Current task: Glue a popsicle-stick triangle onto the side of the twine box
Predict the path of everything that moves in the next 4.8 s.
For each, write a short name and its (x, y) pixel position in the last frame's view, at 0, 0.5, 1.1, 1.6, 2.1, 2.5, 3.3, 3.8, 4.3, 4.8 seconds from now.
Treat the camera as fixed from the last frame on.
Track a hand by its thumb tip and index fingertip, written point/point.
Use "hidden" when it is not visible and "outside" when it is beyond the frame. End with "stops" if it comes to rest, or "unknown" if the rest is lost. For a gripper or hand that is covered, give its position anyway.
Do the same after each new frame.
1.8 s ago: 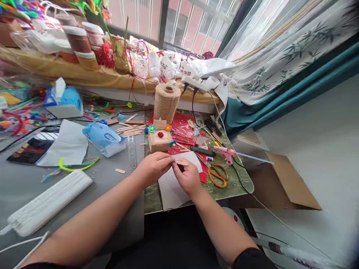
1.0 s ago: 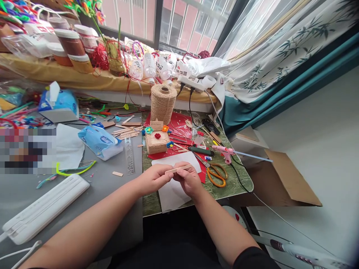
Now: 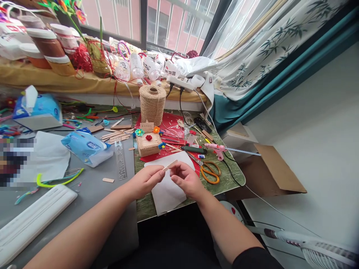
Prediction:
orange-handled scissors: (207, 170) (204, 169) (202, 177) (184, 188) (178, 187) (175, 187) (174, 189) (175, 188) stops
wooden popsicle stick: (171, 165) (167, 160) (165, 160) (165, 160) (167, 163) (165, 163) stops
left hand: (166, 172)/(158, 181) (163, 167)/(156, 178) stops
right hand: (173, 175)/(172, 169) (212, 176)/(208, 167) (196, 183)/(197, 178) (180, 203)/(180, 187) (174, 201)/(176, 188) (170, 196)/(175, 187) (169, 196)/(173, 191) (170, 190)/(174, 190) stops

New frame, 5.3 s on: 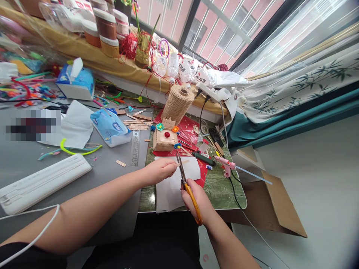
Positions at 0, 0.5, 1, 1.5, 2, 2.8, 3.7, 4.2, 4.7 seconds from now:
orange-handled scissors: (187, 188) (187, 189) (203, 179) (206, 178) (208, 173) (182, 187) (182, 187) (200, 176) (206, 175)
wooden popsicle stick: (181, 163) (181, 164) (180, 166) (180, 166) (180, 164) (175, 159) (178, 162) (181, 178) (182, 168)
left hand: (179, 165)/(169, 175) (179, 166)/(170, 175) (180, 167)/(169, 176) (182, 166)/(171, 177) (181, 165)/(172, 176) (175, 161)/(168, 172) (178, 163)/(170, 173) (185, 181)/(177, 194) (186, 174)/(177, 183)
right hand: (182, 192)/(183, 192) (181, 193)/(183, 193) (196, 177)/(200, 182) (207, 181)/(209, 179) (204, 178)/(209, 175) (181, 204)/(175, 188) (171, 185)/(177, 188) (183, 178)/(190, 176) (190, 169)/(197, 170)

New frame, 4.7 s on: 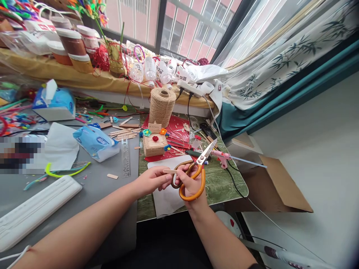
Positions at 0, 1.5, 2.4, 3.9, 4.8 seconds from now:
orange-handled scissors: (195, 173) (178, 193) (179, 192) (194, 177) (210, 180)
wooden popsicle stick: (170, 171) (159, 165) (160, 165) (159, 165) (170, 174)
left hand: (174, 177)/(168, 186) (164, 165)/(162, 181) (165, 166)/(161, 181) (164, 165)/(158, 182) (173, 175)/(169, 187)
right hand: (178, 170)/(187, 170) (170, 202)/(173, 198) (169, 197)/(175, 198) (190, 178)/(197, 183) (175, 177)/(173, 175)

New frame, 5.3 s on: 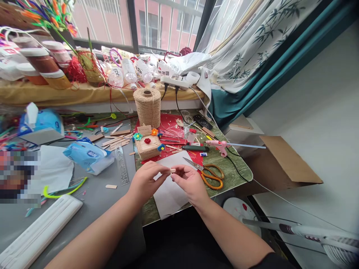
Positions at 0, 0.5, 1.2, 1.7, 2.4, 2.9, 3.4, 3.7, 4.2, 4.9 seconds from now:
wooden popsicle stick: (169, 171) (169, 171) (168, 182) stops
short popsicle stick piece: (173, 170) (172, 169) (176, 162) (175, 166) (173, 163) (173, 155) (188, 176) (182, 164) (174, 165) (173, 165)
left hand: (168, 174)/(170, 172) (170, 172)/(169, 171) (168, 181)/(169, 183) (166, 183)/(167, 183) stops
right hand: (171, 175)/(171, 169) (173, 171)/(172, 170) (178, 165)/(175, 164) (177, 167)/(177, 170) (174, 165)/(173, 167) (177, 157)/(175, 159) (189, 175)/(189, 177) (183, 164)/(183, 164) (174, 166)/(174, 166) (175, 166)/(174, 168)

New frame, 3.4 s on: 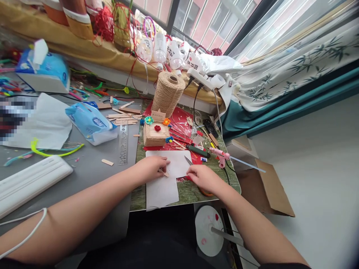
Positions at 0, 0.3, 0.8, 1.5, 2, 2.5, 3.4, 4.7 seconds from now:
short popsicle stick piece: (187, 175) (188, 161) (177, 160) (174, 160) (177, 158) (174, 152) (177, 157) (185, 166)
left hand: (164, 175)/(163, 174) (164, 175)/(162, 174) (164, 175)/(163, 174) (164, 175)/(163, 173) (164, 175)/(162, 174) (163, 175)/(163, 174) (165, 175)/(163, 174) (170, 173)/(171, 167)
right hand: (188, 174)/(187, 176) (191, 162)/(188, 162) (178, 161)/(177, 160) (176, 161)/(174, 163) (182, 158)/(176, 158) (175, 152)/(172, 153) (178, 158)/(174, 159) (189, 163)/(186, 165)

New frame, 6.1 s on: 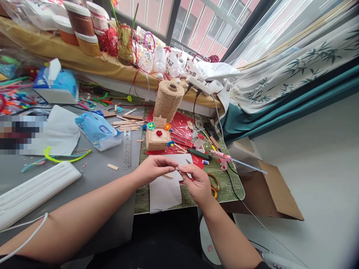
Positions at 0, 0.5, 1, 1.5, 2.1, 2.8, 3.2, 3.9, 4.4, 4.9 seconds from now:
short popsicle stick piece: (177, 168) (174, 166) hidden hidden hidden hidden (186, 166) (176, 165) (188, 170) (178, 169)
right hand: (182, 173)/(179, 171) (180, 170)/(176, 164) (179, 165)/(176, 165) (191, 181)/(189, 183) (181, 168)/(179, 168) (177, 166)/(176, 167) (188, 168)/(183, 167) (177, 164)/(178, 165) (191, 170)/(189, 172) (182, 172)/(180, 175)

